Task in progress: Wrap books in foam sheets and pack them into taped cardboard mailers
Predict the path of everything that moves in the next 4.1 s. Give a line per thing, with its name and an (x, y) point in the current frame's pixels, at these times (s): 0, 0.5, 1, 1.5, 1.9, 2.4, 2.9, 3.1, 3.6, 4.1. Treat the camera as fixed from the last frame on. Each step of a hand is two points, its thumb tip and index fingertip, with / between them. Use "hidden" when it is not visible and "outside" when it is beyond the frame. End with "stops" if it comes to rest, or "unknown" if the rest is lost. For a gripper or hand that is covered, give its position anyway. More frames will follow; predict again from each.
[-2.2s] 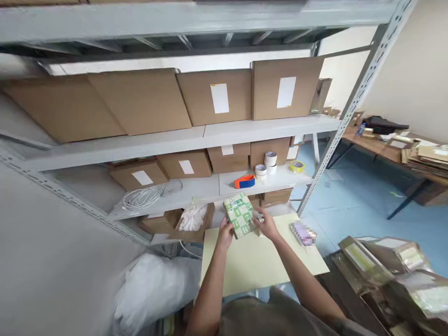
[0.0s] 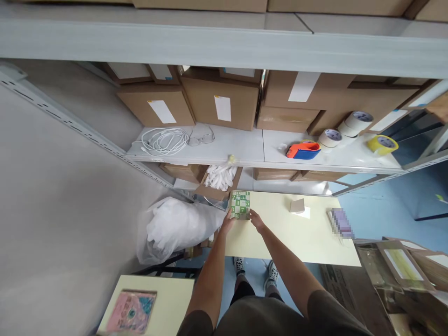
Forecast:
orange and blue tape dispenser: (303, 150) (303, 150) (303, 150) (300, 148) (296, 150) (279, 197) (302, 227) (315, 239) (325, 241) (325, 241)
left hand: (238, 217)/(235, 207) (260, 207)/(256, 198) (309, 205)/(303, 194) (306, 196)/(297, 183) (276, 208)/(267, 197) (265, 213)/(260, 205) (282, 228)/(278, 220) (295, 229)/(290, 221) (290, 226)/(284, 218) (218, 259)/(214, 254)
right hand: (245, 214)/(244, 209) (274, 210)/(273, 200) (321, 209)/(320, 199) (306, 160)/(305, 144) (298, 159)/(297, 156) (283, 205)/(282, 202) (309, 237)/(307, 235) (324, 246)/(319, 241) (321, 230)/(319, 221) (258, 226)/(253, 215)

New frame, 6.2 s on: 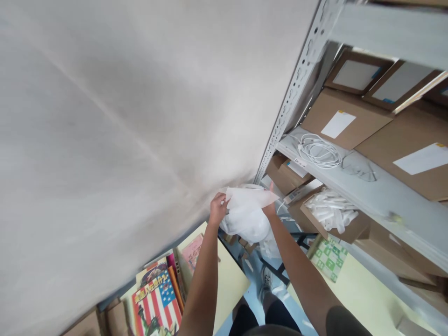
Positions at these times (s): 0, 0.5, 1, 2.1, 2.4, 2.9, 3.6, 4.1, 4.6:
white foam sheet: (246, 200) (253, 212) (329, 251) (358, 332) (341, 314) (322, 295) (336, 305) (331, 300) (330, 300)
white paper label: (413, 328) (413, 328) (413, 328) (413, 328) (413, 328) (413, 328) (413, 328) (409, 320) (405, 324)
left hand: (228, 198)/(230, 200) (239, 221)/(227, 206) (286, 242)/(272, 220) (354, 293)/(351, 279) (357, 324)/(359, 314) (335, 334)/(343, 322) outside/(360, 332) (331, 333)/(337, 318) (334, 334)/(341, 320)

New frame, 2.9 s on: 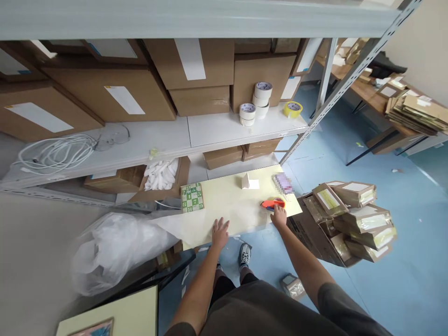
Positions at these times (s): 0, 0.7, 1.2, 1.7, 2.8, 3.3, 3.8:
white foam sheet: (214, 224) (223, 218) (223, 217) (221, 219) (222, 220) (221, 215) (221, 215)
left hand: (228, 234)/(230, 221) (239, 226)/(237, 214) (229, 234)/(228, 223) (230, 233)/(229, 222) (206, 231)/(203, 221) (185, 206)/(185, 200) (193, 197)/(191, 194)
right hand: (271, 212)/(274, 208) (253, 221)/(248, 212) (249, 181)/(253, 176) (247, 194)/(245, 189) (232, 216)/(228, 208) (196, 204)/(196, 196) (197, 197)/(198, 192)

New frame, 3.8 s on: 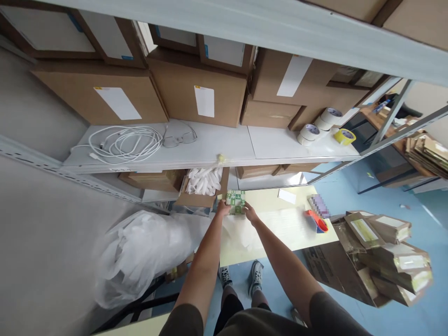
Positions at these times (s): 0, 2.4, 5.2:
green and white patterned book: (236, 202) (235, 231) (246, 223)
white foam sheet: (255, 228) (257, 230) (262, 220)
left hand: (231, 205)/(229, 202) (224, 232)/(225, 238) (253, 230)/(247, 225)
right hand: (241, 206)/(240, 201) (240, 239)/(240, 232) unknown

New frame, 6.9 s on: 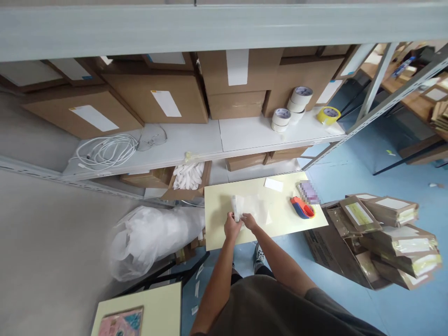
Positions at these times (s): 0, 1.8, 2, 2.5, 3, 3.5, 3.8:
green and white patterned book: (238, 208) (253, 206) (244, 204) (223, 199) stops
white foam sheet: (248, 208) (253, 206) (244, 204) (223, 199) stops

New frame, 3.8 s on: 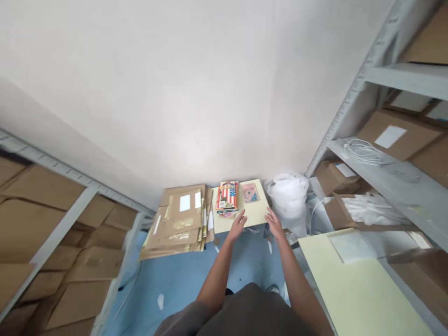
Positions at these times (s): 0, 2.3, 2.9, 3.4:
flat cardboard mailer with white labels: (185, 207) (168, 217) (194, 203) (259, 213)
left hand: (247, 216)/(245, 209) (149, 239)/(150, 235) (173, 222)/(180, 209) (235, 209)/(238, 199)
right hand: (264, 215)/(265, 207) (186, 227)/(195, 218) (209, 219)/(215, 211) (273, 243)/(275, 231)

